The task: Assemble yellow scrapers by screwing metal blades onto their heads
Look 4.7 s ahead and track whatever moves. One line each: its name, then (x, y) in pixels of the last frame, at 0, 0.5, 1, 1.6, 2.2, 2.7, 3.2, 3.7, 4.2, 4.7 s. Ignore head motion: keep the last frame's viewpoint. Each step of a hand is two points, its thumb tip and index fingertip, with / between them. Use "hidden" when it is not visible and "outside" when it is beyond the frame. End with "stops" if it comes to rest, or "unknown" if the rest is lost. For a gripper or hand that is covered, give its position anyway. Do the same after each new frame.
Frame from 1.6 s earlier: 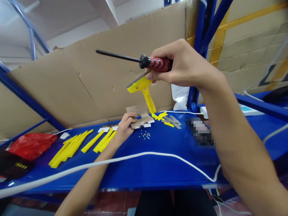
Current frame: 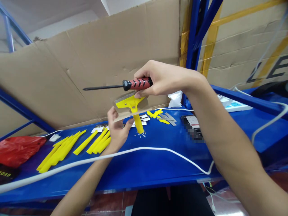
red and black screwdriver: (122, 86) (128, 97) (132, 97) (130, 97) (130, 102) (129, 102) (125, 98) (119, 103) (121, 96) (128, 90)
yellow scraper with blade: (135, 112) (140, 125) (134, 128) (135, 129) (139, 132) (139, 132) (136, 130) (131, 138) (134, 132) (138, 125)
black and white card sleeve: (131, 108) (135, 109) (136, 111) (139, 114) (146, 117) (146, 116) (139, 114) (133, 118) (136, 113) (141, 106)
left hand: (133, 119)/(120, 107) (136, 115)/(140, 121) (133, 113)/(137, 121) (136, 115)/(138, 123) (142, 119)/(143, 128) (143, 120)/(144, 127) (137, 114)/(140, 123) (138, 121)/(131, 130) (141, 122)/(138, 132) (140, 118)/(144, 128)
right hand: (138, 101)/(149, 91) (147, 105)/(148, 103) (142, 108)/(147, 104) (141, 109)/(145, 104) (143, 111)/(144, 106) (143, 110)/(142, 105) (137, 108)/(140, 101) (134, 117)/(136, 107) (137, 109)/(141, 100) (142, 103)/(147, 94)

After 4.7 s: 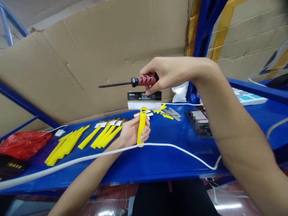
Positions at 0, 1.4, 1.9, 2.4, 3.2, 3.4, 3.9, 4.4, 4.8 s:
red and black screwdriver: (130, 83) (145, 57) (144, 64) (151, 28) (147, 38) (146, 42) (154, 17) (158, 63) (179, 89)
yellow scraper with blade: (143, 120) (82, 138) (86, 140) stops
black and white card sleeve: (144, 100) (93, 122) (96, 126) stops
yellow scraper handle: hidden hidden hidden (73, 139) (88, 115) (104, 107) (135, 108) (132, 120) (138, 125)
left hand: (144, 113)/(148, 123) (99, 120)/(95, 126) (95, 127)/(93, 132) (75, 141)/(74, 140) (88, 125)/(85, 116) (103, 120)/(98, 110) (136, 115)/(135, 114) (133, 120)/(135, 122) (139, 124)/(141, 124)
right hand: (146, 97)/(151, 87) (157, 80)/(159, 75) (157, 82)/(156, 74) (158, 61)/(157, 49) (157, 66)/(162, 60) (155, 69)/(162, 64) (151, 37)/(166, 43) (148, 70)/(160, 68) (171, 100)/(180, 99)

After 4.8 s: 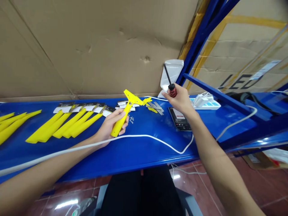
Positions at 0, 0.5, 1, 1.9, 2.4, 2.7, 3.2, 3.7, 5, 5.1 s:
red and black screwdriver: (171, 85) (150, 105) (150, 103) (147, 106) (155, 95) (162, 92) (149, 101) (143, 106) (146, 105) (146, 105)
yellow scraper handle: (125, 114) (125, 118) (124, 121) (123, 126) (122, 130) (122, 133) (120, 136) (117, 142) (117, 136) (117, 136)
metal blade: hidden hidden hidden (149, 116) (147, 108) (147, 104) (140, 116) (136, 124) (132, 118) (132, 118)
left hand: (127, 113)/(128, 114) (130, 115)/(129, 116) (132, 116)/(129, 119) (131, 115)/(129, 120) (133, 119)/(133, 122) (135, 122)/(136, 122) (138, 122)/(135, 125) (139, 125)/(136, 129) (133, 118)/(131, 123) (133, 118)/(130, 124)
right hand: (161, 94)/(169, 95) (152, 111)/(155, 110) (151, 111)/(154, 110) (147, 117)/(150, 114) (142, 108)/(152, 104) (144, 101)/(157, 101) (135, 114)/(147, 114) (131, 124)/(143, 117) (141, 119)/(145, 115) (142, 119)/(146, 114)

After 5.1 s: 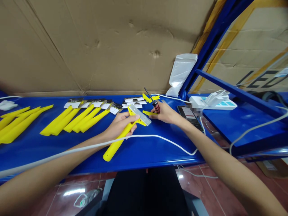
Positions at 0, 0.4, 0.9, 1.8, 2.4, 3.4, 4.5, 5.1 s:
red and black screwdriver: (154, 102) (165, 93) (171, 92) (164, 100) (150, 106) (149, 108) (149, 106) (151, 103)
metal blade: (140, 115) (141, 115) (141, 116) (141, 117) (141, 119) (144, 120) (144, 115) (146, 116)
yellow clamp plate: (148, 113) (149, 99) (157, 95) (154, 99) (142, 115) (141, 117) (142, 118) (143, 120)
left hand: (141, 115)/(138, 121) (142, 116)/(139, 122) (143, 116)/(139, 122) (143, 117)/(138, 124) (141, 117)/(137, 122) (144, 118)/(140, 127) (143, 118)/(142, 127) (146, 121)/(143, 127)
right hand: (149, 117)/(153, 111) (148, 104)/(159, 102) (157, 95)/(161, 95) (154, 99)/(158, 98) (140, 113)/(144, 116) (139, 116)/(144, 117) (141, 111)/(144, 110) (143, 112)/(144, 108)

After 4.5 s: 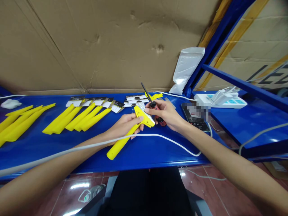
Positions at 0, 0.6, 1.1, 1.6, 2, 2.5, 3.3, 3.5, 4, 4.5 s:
metal blade: (147, 114) (149, 114) (150, 117) (150, 117) (150, 117) (149, 116) (150, 119) (151, 120) (150, 119) (146, 112)
left hand: (145, 117)/(144, 127) (148, 120)/(145, 126) (147, 118)/(145, 125) (148, 120)/(145, 124) (148, 119)/(143, 127) (146, 118)/(142, 126) (147, 120)/(143, 128) (148, 120)/(143, 128) (150, 122)/(139, 133) (146, 117)/(137, 128)
right hand: (143, 110)/(146, 108) (145, 110)/(146, 107) (145, 113)/(145, 109) (146, 114)/(146, 110) (145, 114)/(145, 112) (145, 112)/(146, 114) (143, 117)/(146, 117) (142, 120)/(149, 118) (143, 119)/(150, 117) (146, 106)/(151, 111)

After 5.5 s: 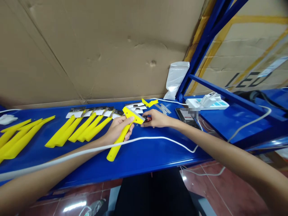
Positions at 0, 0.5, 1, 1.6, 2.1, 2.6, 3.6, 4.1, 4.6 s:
red and black screwdriver: (144, 118) (141, 116) (153, 102) (142, 113) (140, 116) (142, 114) (142, 115) stops
small screw: hidden hidden (143, 108) (135, 118) hidden hidden (132, 121) (133, 122) (134, 123)
right hand: (139, 128)/(143, 124) (141, 122)/(143, 123) (145, 105)/(146, 108) (136, 119)/(138, 119) (133, 122)/(136, 122) (132, 125)/(137, 121) (143, 123)/(140, 121) (144, 122)/(144, 123) (143, 122)/(143, 123)

